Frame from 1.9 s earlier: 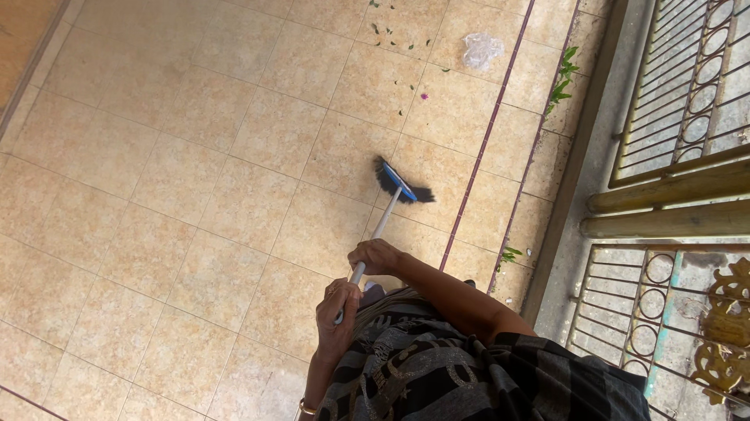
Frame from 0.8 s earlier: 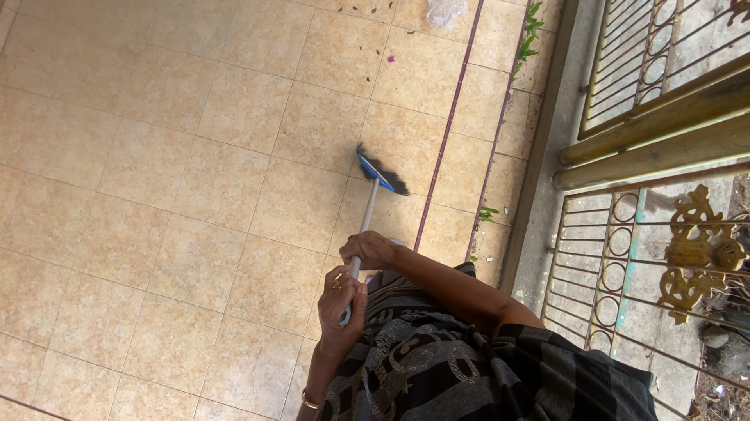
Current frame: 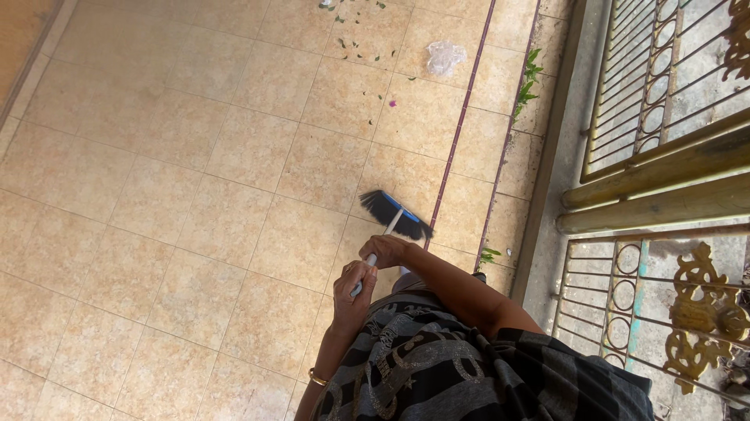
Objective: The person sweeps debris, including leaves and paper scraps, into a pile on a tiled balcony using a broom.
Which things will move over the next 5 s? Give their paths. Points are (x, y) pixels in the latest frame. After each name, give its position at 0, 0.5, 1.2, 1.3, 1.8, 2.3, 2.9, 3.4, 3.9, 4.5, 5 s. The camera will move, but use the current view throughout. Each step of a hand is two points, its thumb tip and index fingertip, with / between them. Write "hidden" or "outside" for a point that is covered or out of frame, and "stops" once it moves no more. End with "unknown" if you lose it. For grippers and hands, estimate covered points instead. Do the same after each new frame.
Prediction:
blue broom with black bristles and white handle: (396, 219) (357, 189) (398, 193) (389, 193) (312, 269) (333, 206) (277, 169) (337, 163) (234, 190) (322, 157) (225, 219)
left hand: (375, 269)/(368, 279) (329, 311)/(328, 340) (367, 283)/(362, 291) (360, 288)/(358, 296) (335, 297)/(322, 316) (327, 262)/(326, 270) (366, 205)/(350, 232) (354, 205)/(345, 219) (274, 222)/(266, 247) (261, 220)/(255, 240) (293, 218)/(278, 239)
right hand: (369, 268)/(372, 262) (319, 283)/(328, 280) (366, 262)/(372, 261) (357, 267)/(364, 265) (319, 313)/(321, 311) (332, 266)/(339, 257) (293, 223)/(315, 215) (332, 223)/(341, 213) (247, 257)/(262, 242) (289, 231)/(294, 228) (248, 253)/(269, 237)

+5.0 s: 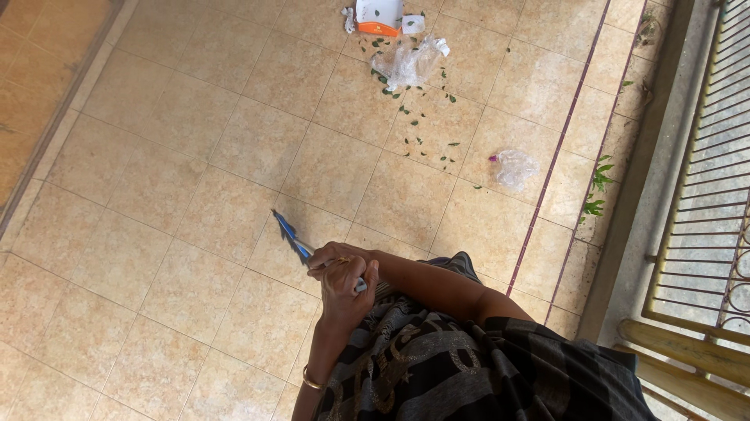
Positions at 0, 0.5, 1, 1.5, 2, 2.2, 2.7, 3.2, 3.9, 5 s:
blue broom with black bristles and white handle: (300, 247) (385, 173) (276, 249) (398, 197) (316, 212) (346, 204) (333, 172) (312, 180) (256, 138) (323, 50)
left hand: (377, 261)/(361, 283) (349, 269)/(340, 289) (372, 265)/(356, 285) (377, 256)/(370, 270) (391, 241)/(380, 268) (406, 227)/(395, 242) (299, 241)/(300, 255) (323, 211)/(310, 228) (286, 183)/(272, 205) (401, 52)/(388, 69)
right hand: (313, 276)/(333, 261) (341, 249)/(349, 244) (297, 281)/(321, 267) (363, 250)/(371, 244) (319, 264)/(346, 251) (352, 239)/(371, 231) (301, 229)/(317, 226) (298, 219)/(321, 212) (244, 193)/(274, 190) (338, 100)/(358, 89)

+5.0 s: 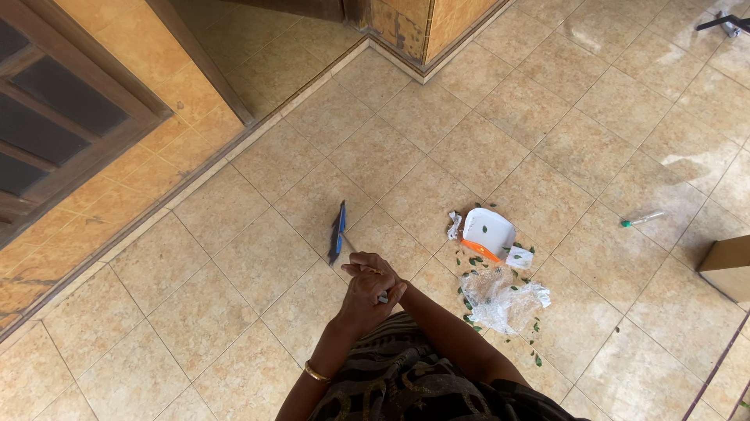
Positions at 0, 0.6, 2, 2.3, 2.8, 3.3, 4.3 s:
blue broom with black bristles and white handle: (345, 236) (388, 192) (346, 123) (404, 137) (351, 63) (403, 103) (441, 73)
left hand: (404, 285)/(386, 296) (367, 216)/(352, 233) (387, 137)/(374, 145) (367, 116)/(362, 129) (382, 87)/(364, 101) (360, 70)/(364, 82) (408, 34)/(401, 47)
right hand: (345, 270)/(366, 269) (348, 232)/(360, 229) (352, 156)/(365, 154) (357, 160)/(361, 158) (338, 97)/(352, 105) (356, 126)/(366, 125) (394, 97)/(404, 97)

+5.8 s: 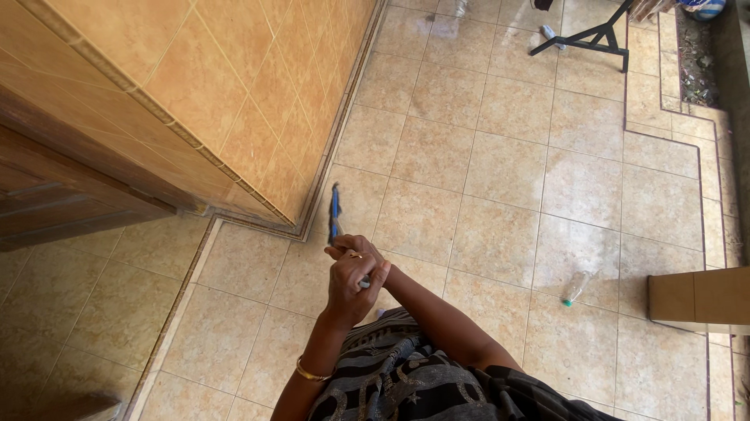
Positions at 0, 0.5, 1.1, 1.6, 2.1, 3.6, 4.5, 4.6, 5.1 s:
blue broom with black bristles and white handle: (335, 225) (418, 224) (297, 205) (358, 226) (335, 200) (471, 214) (444, 220) (449, 217) (377, 204)
left hand: (386, 263)/(372, 282) (368, 247)/(371, 255) (310, 238)/(295, 250) (276, 240)/(282, 247) (349, 229)/(328, 239) (372, 202)/(376, 215) (368, 215)/(365, 226) (355, 206)/(358, 214) (385, 237)/(366, 245)
right hand: (328, 250)/(353, 253) (363, 253)/(375, 248) (281, 233)/(301, 236) (304, 241)/(317, 241) (316, 225)/(328, 233) (390, 211)/(399, 219) (383, 222)/(392, 228) (378, 219)/(386, 224) (355, 231)/(358, 229)

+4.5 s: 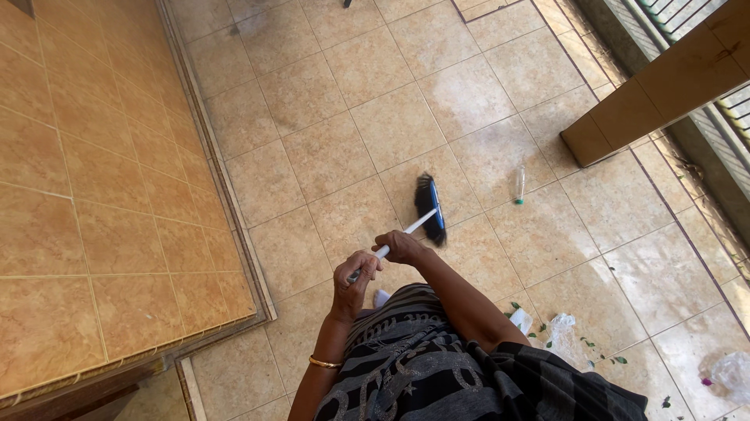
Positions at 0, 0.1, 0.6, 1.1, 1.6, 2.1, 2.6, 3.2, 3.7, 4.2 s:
blue broom with black bristles and white handle: (430, 215) (435, 211) (372, 244) (490, 215) (417, 260) (479, 233) (432, 274) (466, 294) (480, 278) (452, 350)
larger clear plastic bag: (564, 339) (564, 339) (564, 339) (564, 339) (564, 339) (564, 339) (564, 339) (666, 245) (644, 180) (644, 180)
white and orange paper box: (518, 322) (518, 322) (518, 322) (518, 322) (518, 322) (518, 322) (518, 322) (613, 274) (586, 257) (586, 257)
twisted printed paper scrap: hidden hidden hidden hidden hidden hidden hidden (579, 291) (546, 271) (546, 271)
small green leaves: (589, 349) (589, 349) (589, 349) (589, 349) (589, 349) (589, 349) (589, 349) (578, 295) (556, 279) (556, 279)
left hand: (375, 260)/(377, 270) (361, 261)/(368, 265) (414, 270)/(401, 289) (432, 283)/(443, 300) (487, 278)/(479, 298) (480, 313)/(487, 326) (481, 300)/(472, 316) (501, 407)/(506, 412) (500, 328)/(495, 336) outside
right hand: (375, 252)/(386, 251) (371, 253)/(380, 252) (362, 278)/(363, 274) (412, 269)/(425, 267) (412, 291)/(421, 289) (428, 284)/(440, 279) (430, 306)/(426, 304) (435, 352)/(437, 342) (456, 319)/(459, 310) (439, 391)/(443, 383)

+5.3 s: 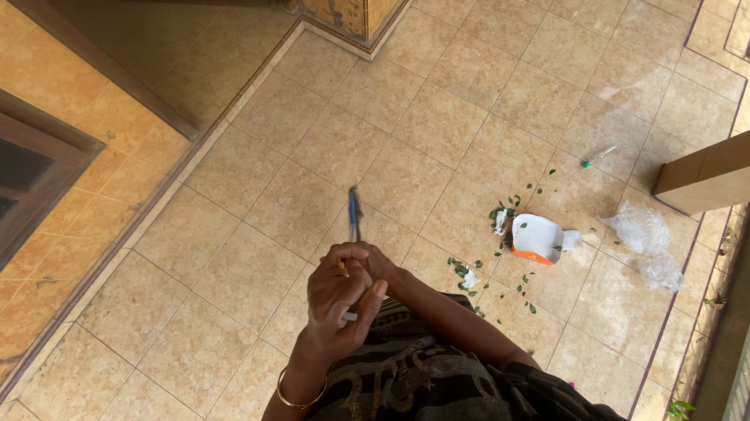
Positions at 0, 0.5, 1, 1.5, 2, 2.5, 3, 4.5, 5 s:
blue broom with black bristles and white handle: (354, 225) (439, 245) (380, 239) (449, 291) (360, 303) (403, 309) (380, 327) (367, 325) (284, 360)
crumpled white paper wad: (469, 280) (469, 280) (469, 280) (467, 287) (559, 290) stops
small green leaves: (492, 264) (492, 264) (492, 264) (496, 277) (522, 285) stops
left hand: (380, 280)/(371, 298) (414, 276)/(409, 283) (398, 316)/(385, 338) (378, 303)/(375, 319) (329, 396)/(328, 416) (366, 359)/(361, 367) (359, 407)/outside (334, 383)/(330, 395) outside
right hand: (335, 269)/(343, 264) (395, 267)/(408, 269) (350, 288)/(365, 284) (390, 299)/(393, 299) (324, 342)/(334, 337) (366, 339)/(371, 334) (339, 357)/(346, 350) (338, 358)/(340, 351) (253, 401)/(269, 389)

